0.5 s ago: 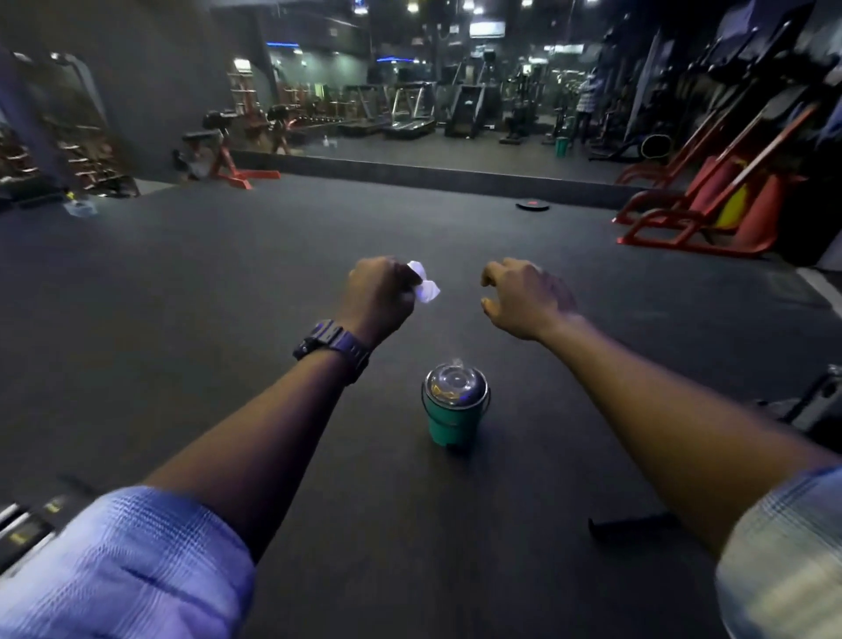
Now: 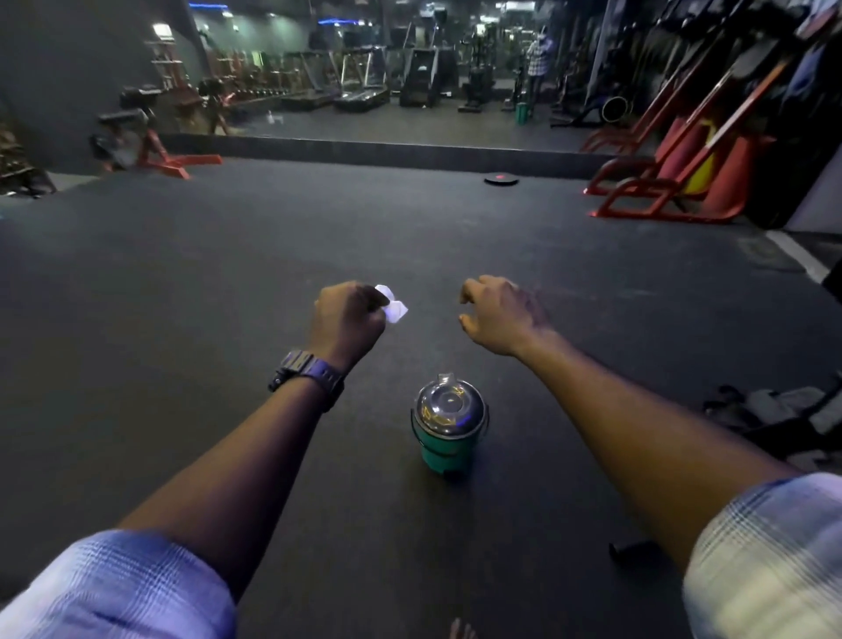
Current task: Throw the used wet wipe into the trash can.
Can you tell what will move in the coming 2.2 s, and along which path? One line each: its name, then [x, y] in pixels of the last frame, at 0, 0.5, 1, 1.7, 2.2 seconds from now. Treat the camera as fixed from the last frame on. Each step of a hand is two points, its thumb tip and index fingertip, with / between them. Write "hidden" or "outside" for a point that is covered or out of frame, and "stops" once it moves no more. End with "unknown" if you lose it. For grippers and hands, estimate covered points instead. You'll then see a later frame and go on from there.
crumpled white wet wipe: [392, 306] [399, 277] [407, 277] [416, 272] [428, 281]
left hand: [399, 306]/[389, 310] [403, 273]/[400, 277] [411, 274]/[407, 278] [416, 269]/[417, 272] [428, 277]/[429, 283]
right hand: [458, 316]/[464, 301] [441, 296]/[446, 289] [440, 292]/[445, 287] [437, 285]/[441, 281] [446, 285]/[450, 281]

